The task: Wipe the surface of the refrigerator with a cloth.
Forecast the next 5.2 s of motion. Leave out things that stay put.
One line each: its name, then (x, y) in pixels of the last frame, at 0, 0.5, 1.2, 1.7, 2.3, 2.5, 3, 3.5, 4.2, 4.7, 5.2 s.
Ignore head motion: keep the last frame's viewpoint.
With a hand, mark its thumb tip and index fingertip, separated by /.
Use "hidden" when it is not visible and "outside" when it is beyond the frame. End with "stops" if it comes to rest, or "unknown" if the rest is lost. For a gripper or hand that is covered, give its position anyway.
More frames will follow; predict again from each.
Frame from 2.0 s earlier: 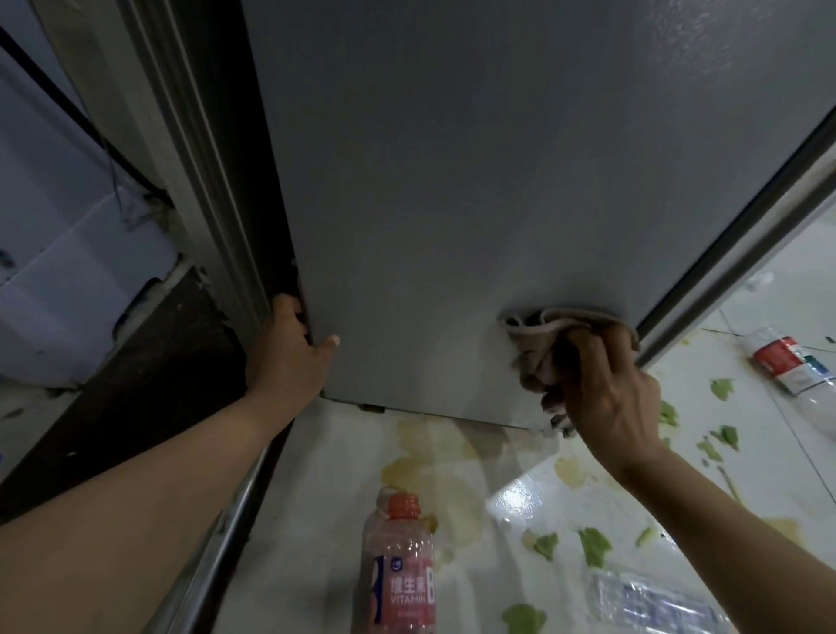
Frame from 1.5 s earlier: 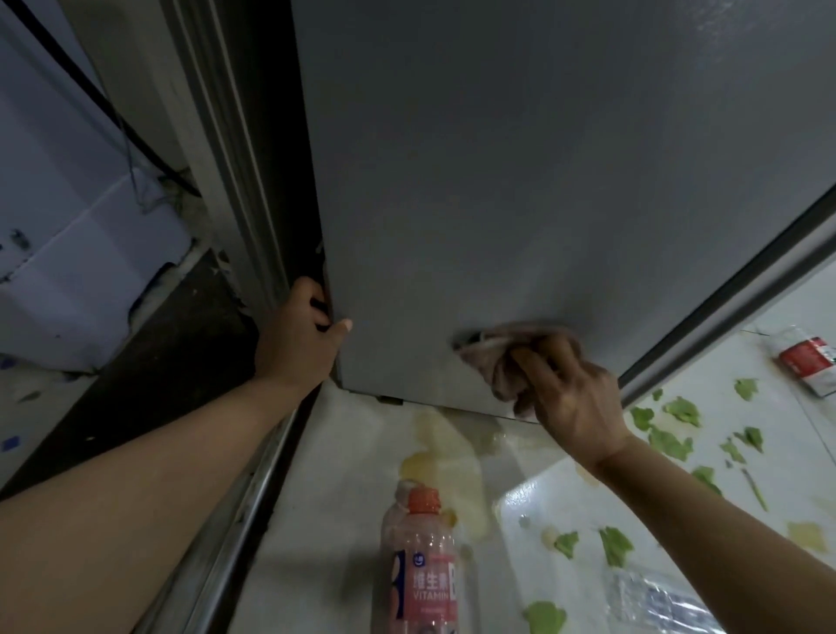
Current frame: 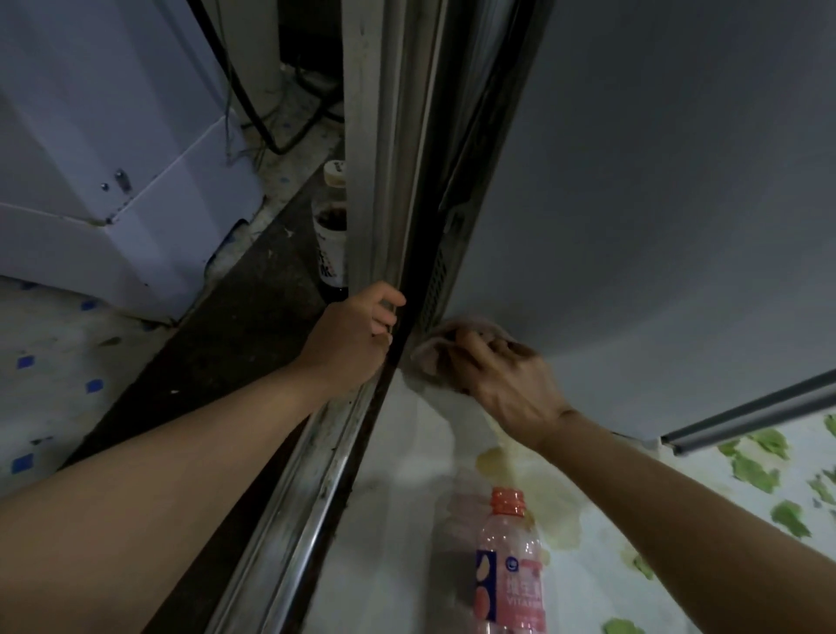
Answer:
brown cloth: (447, 350) (428, 357) (458, 384) (549, 413) (443, 389) (444, 374) (484, 387) (581, 415) (649, 440) (641, 421) (732, 470)
left hand: (382, 331)/(406, 303) (374, 340)/(395, 316) (424, 341)/(431, 317) (443, 343)/(431, 314) (436, 331)/(425, 324) (436, 332)/(427, 323) (439, 325)/(429, 325) (498, 359)/(515, 341) (525, 322)/(596, 324) (687, 366)/(754, 370) (736, 365)/(749, 362)
right hand: (474, 361)/(456, 344) (433, 365)/(408, 352) (479, 380)/(471, 378) (567, 423)/(566, 416) (443, 404)/(460, 396) (426, 374)/(453, 384) (484, 391)/(494, 392) (562, 416)/(584, 416) (665, 458)/(660, 450) (635, 421)/(651, 425) (740, 472)/(762, 487)

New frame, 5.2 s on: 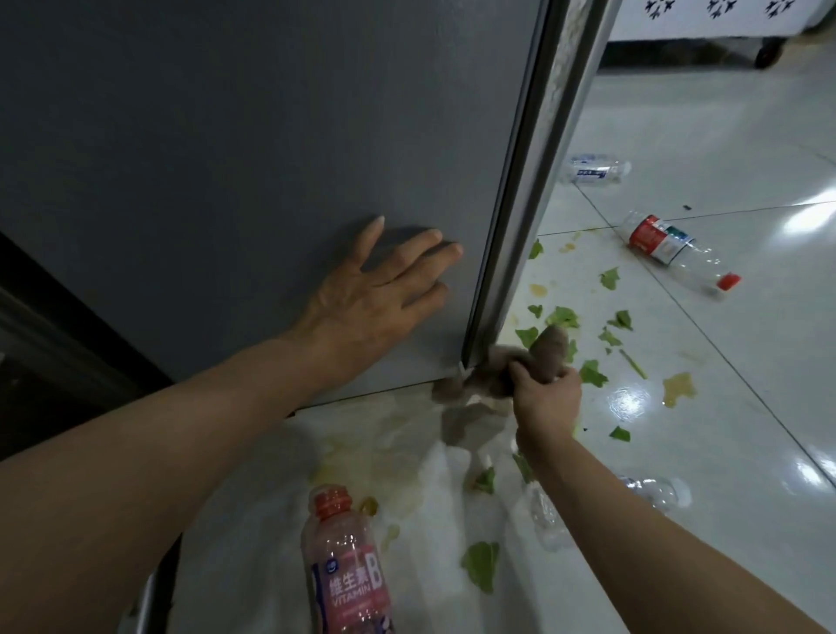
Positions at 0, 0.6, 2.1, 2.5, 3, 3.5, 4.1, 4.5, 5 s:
brown cloth: (509, 366) (472, 369) outside outside outside hidden hidden hidden hidden
left hand: (401, 294)/(426, 283) (397, 288)/(424, 281) outside unknown
right hand: (512, 366)/(536, 367) (473, 365)/(494, 342) outside outside outside unknown

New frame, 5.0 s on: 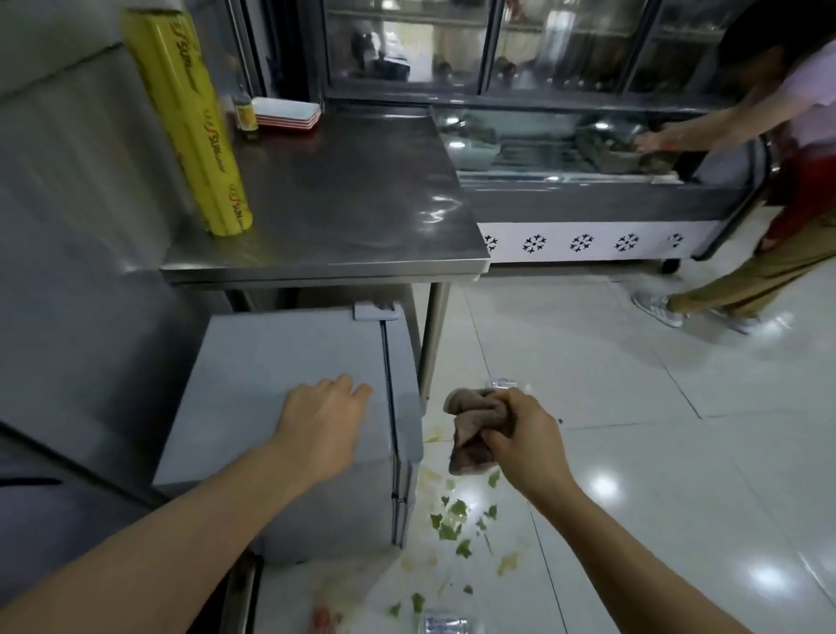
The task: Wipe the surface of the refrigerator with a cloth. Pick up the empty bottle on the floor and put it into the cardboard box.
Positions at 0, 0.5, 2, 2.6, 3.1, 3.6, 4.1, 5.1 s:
brown cloth: (474, 425) (468, 372) (452, 234) (452, 234) hidden hidden hidden hidden
pink vitamin drink bottle: (323, 621) (323, 621) (323, 621) (323, 621) (323, 621) (323, 621) outside (441, 606)
clear bottle with blue-white label: (447, 625) (447, 625) (447, 625) (447, 625) (447, 625) (447, 625) (438, 623) (511, 596)
left hand: (345, 417)/(359, 396) (343, 350)/(362, 326) (358, 315)/(353, 293) outside/(250, 619) outside outside outside outside/(416, 617)
right hand: (490, 427)/(480, 400) (490, 365)/(479, 338) (418, 326)/(416, 271) outside/(362, 554) outside/(417, 620) outside/(436, 628) outside/(444, 600) (531, 620)/(524, 571)

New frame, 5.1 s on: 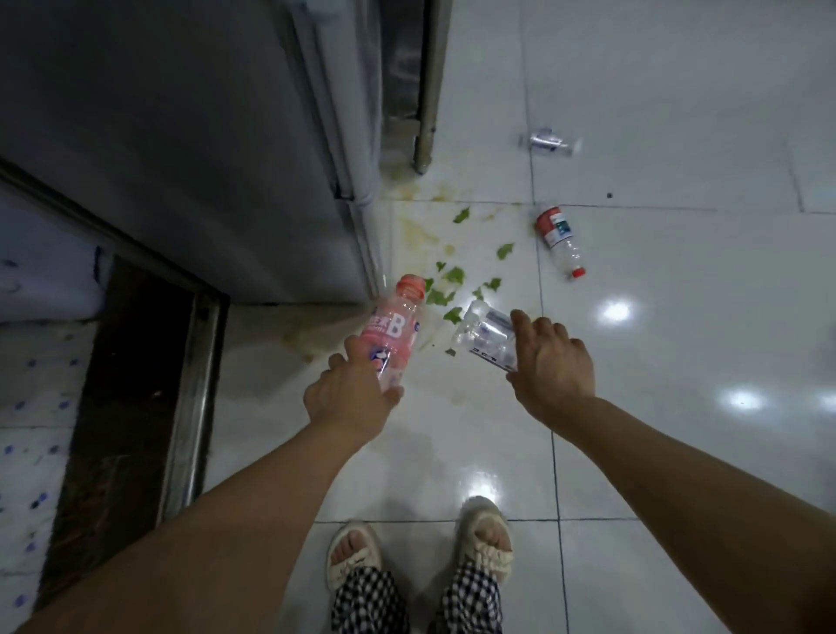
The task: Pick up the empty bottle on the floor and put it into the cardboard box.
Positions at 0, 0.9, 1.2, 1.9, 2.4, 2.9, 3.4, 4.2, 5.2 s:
pink vitamin drink bottle: (391, 333) (704, 135) (663, 93) (596, 91) (543, 149) stops
clear bottle with blue-white label: (491, 336) outside (792, 90) (654, 64) (590, 117) (581, 128) stops
water bottle with red cap and red-green label: (559, 241) (559, 241) (559, 241) (559, 241) (559, 241) (559, 241) (559, 241) (557, 229) (541, 188)
left hand: (401, 382)/(357, 341) (740, 178)/(678, 150) (699, 120)/(644, 107) (631, 94)/(593, 107) (573, 150)/(544, 161) (569, 153)/(542, 158) (583, 177)/(552, 181) (572, 231)/(545, 235) (556, 185)/(527, 188)
right hand: (512, 364)/(517, 309) outside (798, 112)/(815, 73) (660, 77)/(665, 58) (593, 127)/(598, 111) (587, 139)/(586, 117) (617, 148)/(604, 125) (602, 203)/(586, 189) (556, 173)/(562, 150)

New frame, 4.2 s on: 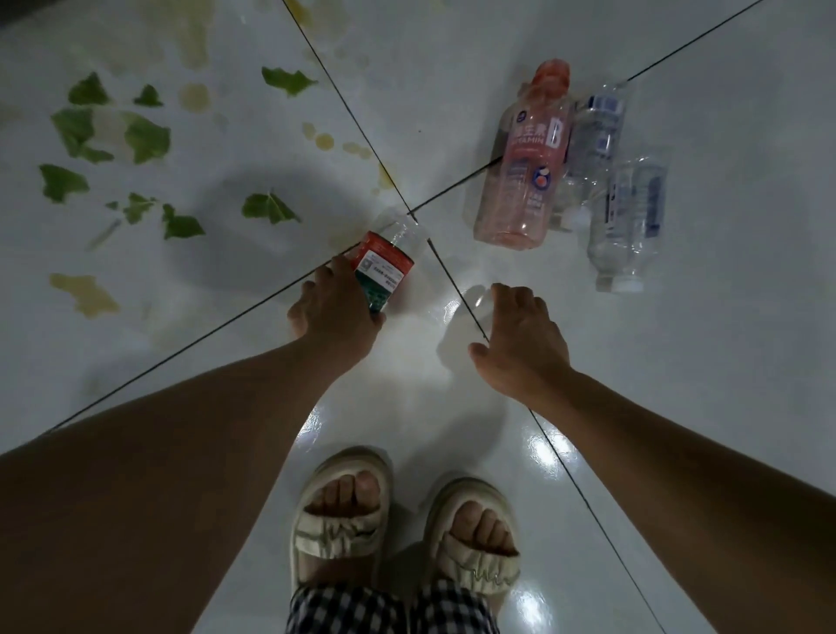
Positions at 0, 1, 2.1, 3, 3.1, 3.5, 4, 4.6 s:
water bottle with red cap and red-green label: (372, 281) (421, 181) hidden hidden hidden hidden hidden hidden
left hand: (381, 313)/(341, 264) (442, 212)/(396, 156) unknown
right hand: (474, 339)/(492, 289) (490, 207)/(557, 191) unknown

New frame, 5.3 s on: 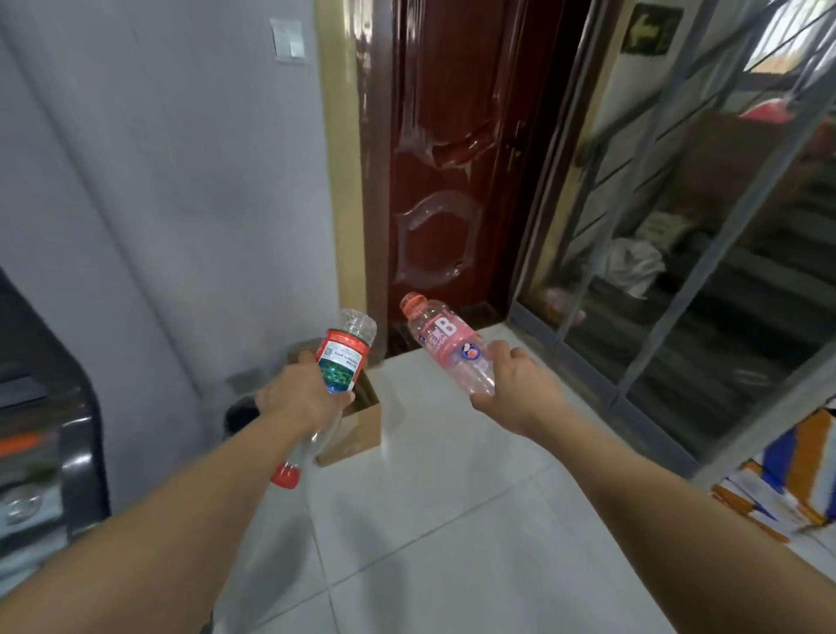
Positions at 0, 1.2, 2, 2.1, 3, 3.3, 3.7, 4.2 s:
pink vitamin drink bottle: (449, 344) (375, 222) (329, 275) (328, 287) (325, 351) (328, 349) (334, 332) (334, 332)
water bottle with red cap and red-green label: (329, 383) (331, 288) (337, 331) (338, 340) (336, 392) (334, 388) (339, 375) (339, 375)
left hand: (353, 390)/(315, 363) (344, 284)/(313, 290) (339, 320)/(327, 340) (340, 330)/(329, 349) (335, 383)/(328, 401) (336, 381)/(325, 396) (331, 363)/(320, 374) (302, 314)/(286, 321)
right hand: (472, 391)/(491, 346) (386, 258)/(379, 245) (347, 303)/(338, 298) (347, 313)/(339, 308) (337, 370)/(330, 362) (341, 368)/(331, 364) (343, 352)/(330, 351) (320, 303)/(303, 302)

